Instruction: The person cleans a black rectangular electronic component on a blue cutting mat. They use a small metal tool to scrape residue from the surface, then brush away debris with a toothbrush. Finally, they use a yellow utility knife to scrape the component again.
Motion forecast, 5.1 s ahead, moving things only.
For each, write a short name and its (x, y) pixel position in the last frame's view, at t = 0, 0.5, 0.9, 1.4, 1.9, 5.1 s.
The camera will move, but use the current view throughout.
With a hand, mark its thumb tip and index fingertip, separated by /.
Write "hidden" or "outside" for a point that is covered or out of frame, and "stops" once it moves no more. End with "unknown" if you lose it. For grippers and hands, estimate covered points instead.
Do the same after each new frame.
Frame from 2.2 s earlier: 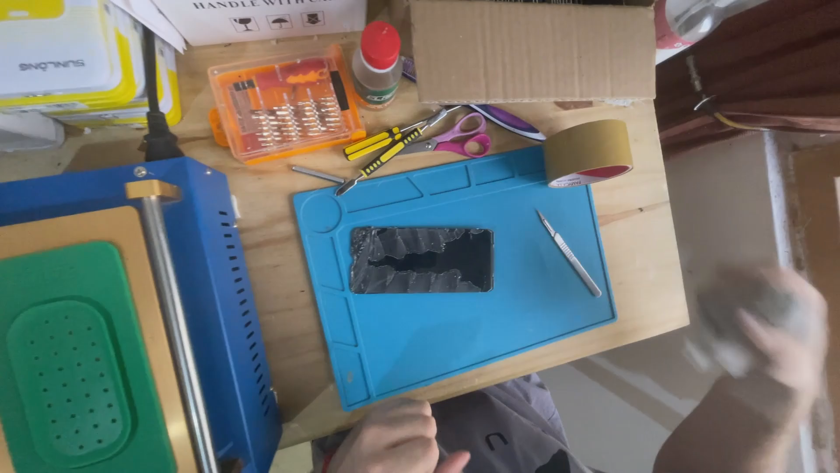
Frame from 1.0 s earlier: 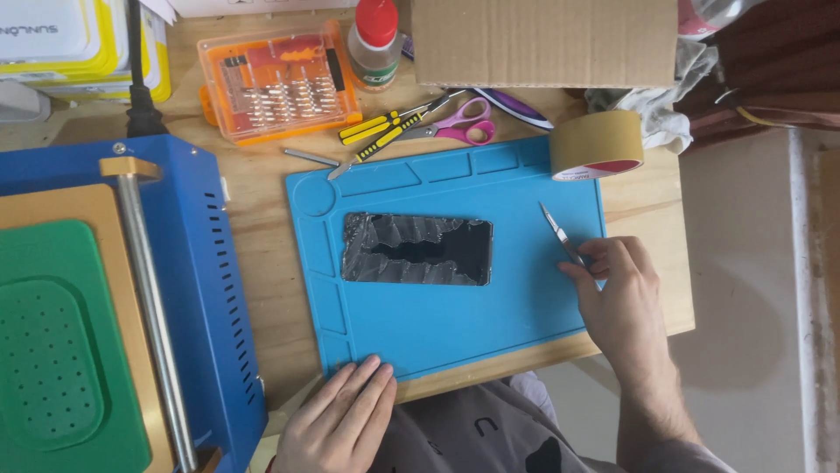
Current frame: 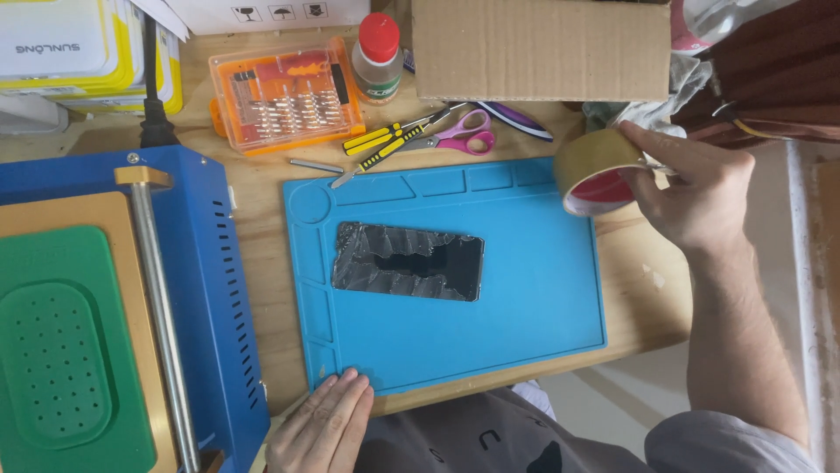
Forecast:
metal scalpel: (660, 168) (618, 162) (585, 158) (539, 189) (513, 155) (471, 172)
roll of brown packing tape: (600, 172) (575, 129) (568, 107) stops
right hand: (620, 168)/(635, 138) (629, 120)/(606, 164) (565, 156)/(556, 143) (547, 160)/(542, 158) (518, 136)/(534, 126) (498, 211)/(494, 184)

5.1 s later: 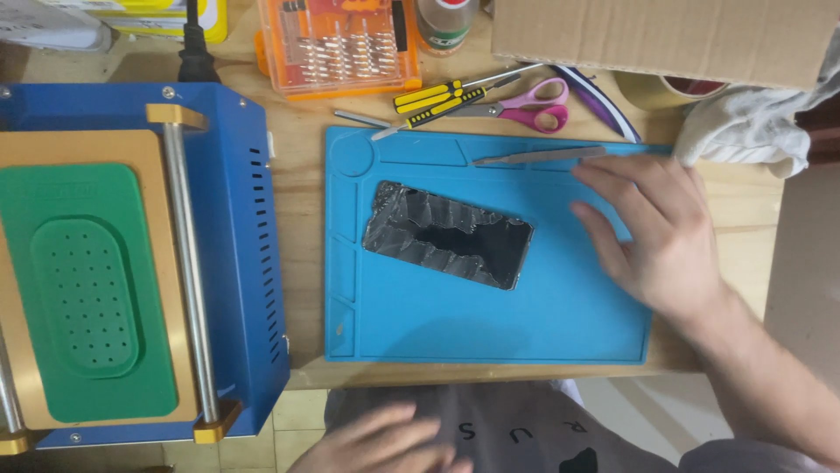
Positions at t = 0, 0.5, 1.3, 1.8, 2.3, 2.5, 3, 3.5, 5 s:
cracked black phone screen: (449, 235) (449, 235) (479, 249) (477, 276) (508, 306) (506, 302) (501, 294) (502, 293) (524, 259)
right hand: (569, 206)/(571, 173) (554, 300)/(576, 214) (544, 330)/(509, 240) (475, 362)/(531, 259) (543, 256)/(531, 247) (532, 247)/(526, 244) (521, 245)/(521, 246) (522, 251)/(520, 246) (548, 274)/(544, 271)

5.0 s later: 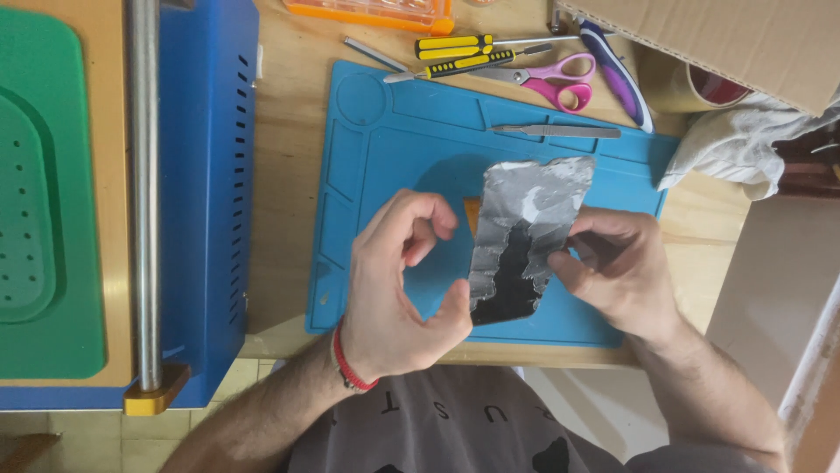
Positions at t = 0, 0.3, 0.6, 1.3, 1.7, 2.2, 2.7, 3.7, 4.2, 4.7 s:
cracked black phone screen: (525, 239) (516, 225) (532, 218) (546, 212) (537, 212) (487, 263) (496, 261) (491, 235) (519, 265) (512, 268)
metal scalpel: (558, 130) (558, 130) (558, 130) (558, 130) (558, 130) (558, 130) (558, 130) (635, 137) (580, 250) (581, 257)
left hand: (463, 287)/(454, 244) (461, 294)/(448, 284) (464, 275)/(456, 275) (476, 271)/(472, 262) (479, 300)/(533, 302) (472, 346)/(496, 294) (513, 397)/(528, 366) (558, 294)/(567, 277) (520, 418)/(498, 389) (521, 287)/(531, 243)
right hand: (551, 257)/(549, 253) (547, 244)/(542, 240) (574, 262)/(547, 238) (547, 290)/(553, 256) (574, 284)/(566, 248) (556, 245)/(522, 235) (583, 235)/(583, 229) (629, 212)/(628, 216) (531, 317)/(576, 255) (504, 343)/(554, 292)

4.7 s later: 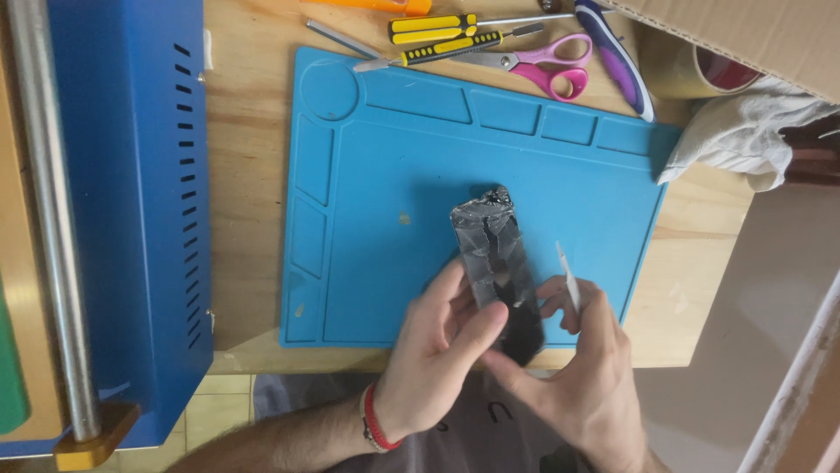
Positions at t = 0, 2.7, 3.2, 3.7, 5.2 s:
cracked black phone screen: (499, 273) (462, 299) (460, 301) (400, 328) (478, 260)
white padded envelope with blue print: hidden hidden hidden outside (459, 254)
left hand: (504, 308)/(517, 252) (424, 355)/(446, 284) (423, 358)/(445, 278) (341, 446)/(343, 310) (443, 327)/(443, 304)

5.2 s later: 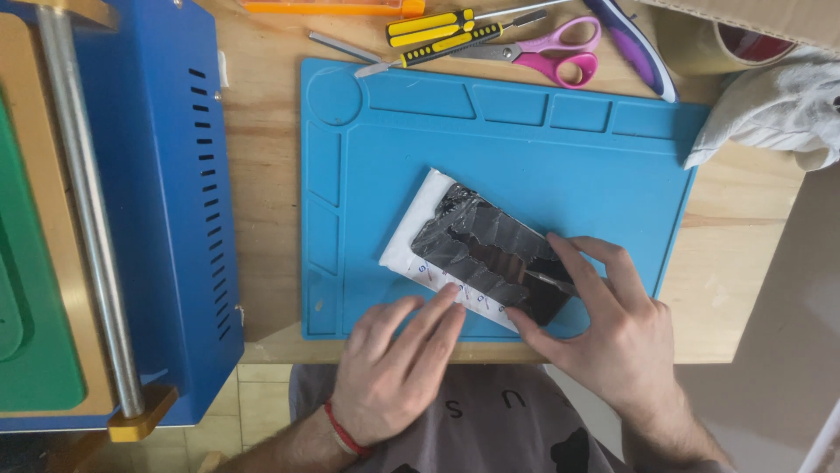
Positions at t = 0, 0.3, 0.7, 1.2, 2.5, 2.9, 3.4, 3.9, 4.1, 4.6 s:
cracked black phone screen: (496, 256) (498, 263) (554, 277) (534, 279) (520, 268) (524, 259) (522, 264) (493, 238) (497, 239) (497, 226)
metal scalpel: hidden hidden hidden hidden hidden (679, 256) (619, 252) (606, 271) (587, 253) (592, 245)
white padded envelope with blue print: (470, 252) (476, 251) (513, 267) (521, 263) (515, 260) (515, 260) (509, 249) (489, 253) stops
left hand: (456, 324)/(455, 303) (437, 285)/(413, 252) (457, 281)/(447, 265) (470, 288)/(448, 265) (498, 317)/(478, 300) (546, 332)/(540, 294) (500, 301)/(506, 297) (527, 297)/(514, 261) (537, 303)/(533, 240) (549, 298)/(535, 233)
right hand: (508, 308)/(553, 240) (509, 323)/(558, 244) (568, 329)/(610, 266) (552, 326)/(585, 258) (537, 331)/(579, 252) (672, 268)/(690, 244) (625, 265)/(624, 262) (608, 277)/(606, 265) (603, 265)/(604, 248) (622, 235)/(604, 240)

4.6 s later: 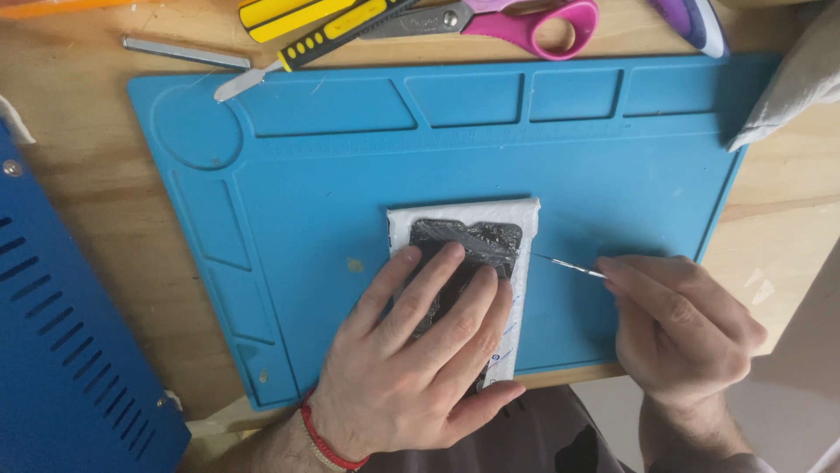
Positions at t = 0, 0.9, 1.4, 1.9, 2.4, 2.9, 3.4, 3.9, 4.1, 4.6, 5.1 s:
cracked black phone screen: (457, 282) (455, 295) (453, 290) (455, 292) (453, 294) (456, 294) (455, 295) (455, 292) (454, 292) (455, 291) (435, 291)
metal scalpel: (591, 272) (604, 284) (540, 304) (550, 294) (555, 301) (559, 299) (556, 302) (554, 304) (551, 301) (553, 298) (561, 299)
left hand: (528, 389)/(509, 286) (508, 318)/(498, 300) (490, 309)/(479, 274) (501, 301)/(478, 272) (494, 307)/(478, 278) (498, 303)/(478, 272) (501, 303)/(478, 273) (501, 304)/(480, 272) (500, 303)/(479, 271) (498, 306)/(476, 271) (483, 311)/(472, 290)
right hand: (630, 257)/(606, 267) (622, 286)/(624, 277) (572, 299)/(562, 305) (574, 288)/(566, 297) (576, 300)/(577, 307) (578, 298)/(574, 307) (576, 298)/(578, 311) (574, 299)/(574, 312) (568, 298)/(571, 308) (569, 291)/(570, 307) (608, 287)/(578, 306)

